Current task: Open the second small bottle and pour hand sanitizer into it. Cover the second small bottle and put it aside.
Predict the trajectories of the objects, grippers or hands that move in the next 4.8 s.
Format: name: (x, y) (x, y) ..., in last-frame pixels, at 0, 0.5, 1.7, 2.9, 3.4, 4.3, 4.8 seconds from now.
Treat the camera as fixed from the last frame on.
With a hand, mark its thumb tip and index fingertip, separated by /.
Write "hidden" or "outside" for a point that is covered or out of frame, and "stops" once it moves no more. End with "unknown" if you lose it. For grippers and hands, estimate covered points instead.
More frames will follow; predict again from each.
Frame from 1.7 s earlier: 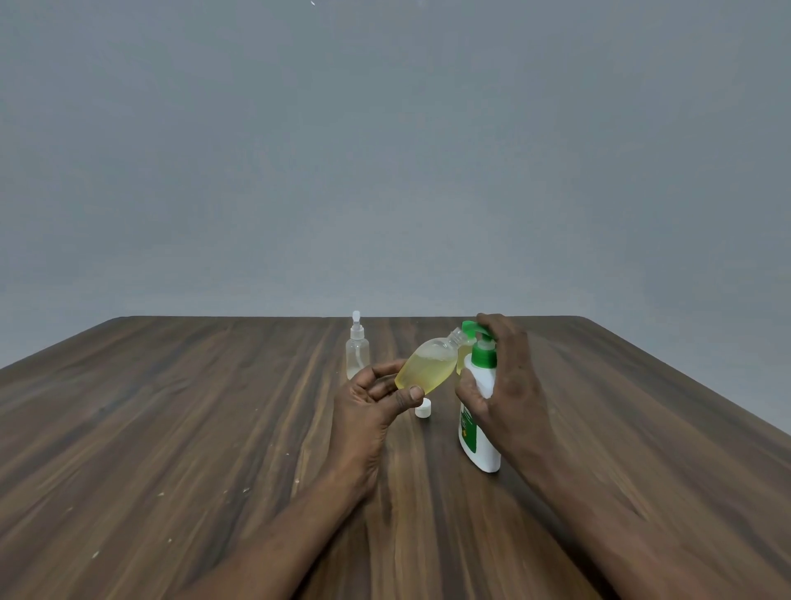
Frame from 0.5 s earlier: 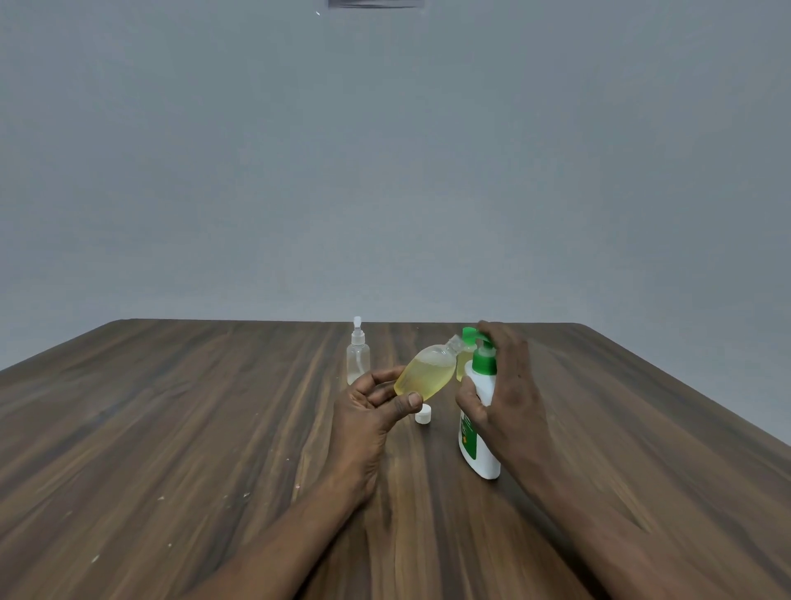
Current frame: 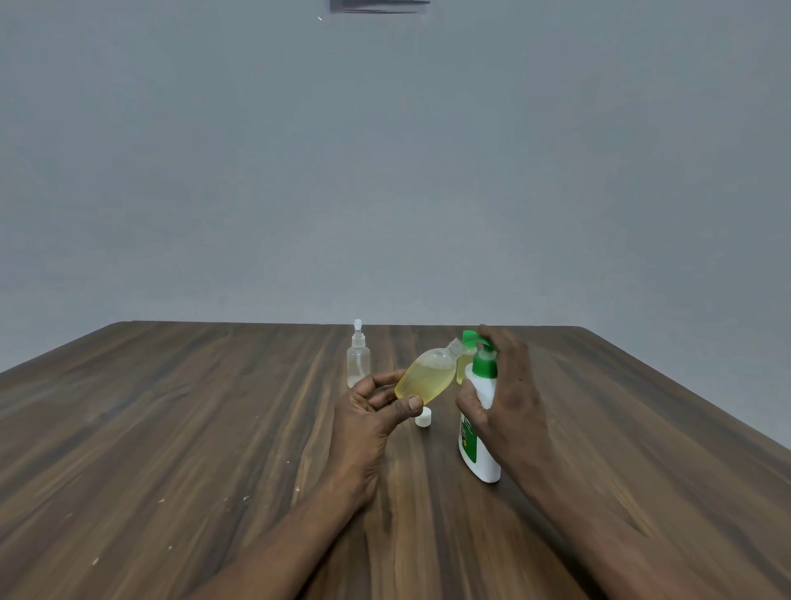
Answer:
small clear oval bottle: (428, 374) (429, 375) (410, 368) (399, 378) (402, 379) (405, 391) (408, 397)
white and green sanitizer pump bottle: (481, 414) (481, 414) (483, 410) (543, 399) stops
small white bottle cap: (424, 418) (424, 418) (424, 418) (424, 418) (424, 418) (411, 346) (407, 361)
left hand: (423, 404)/(407, 378) (424, 404)/(410, 377) (418, 401)/(396, 377) (409, 410)/(395, 391) (411, 412)/(396, 394) (413, 420)/(399, 399) (415, 427)/(403, 405)
right hand: (465, 384)/(480, 331) (465, 384)/(478, 332) (460, 402)/(503, 346) (521, 395)/(546, 371) (456, 421)/(443, 403) (418, 357)/(404, 339) (390, 366)/(425, 361)

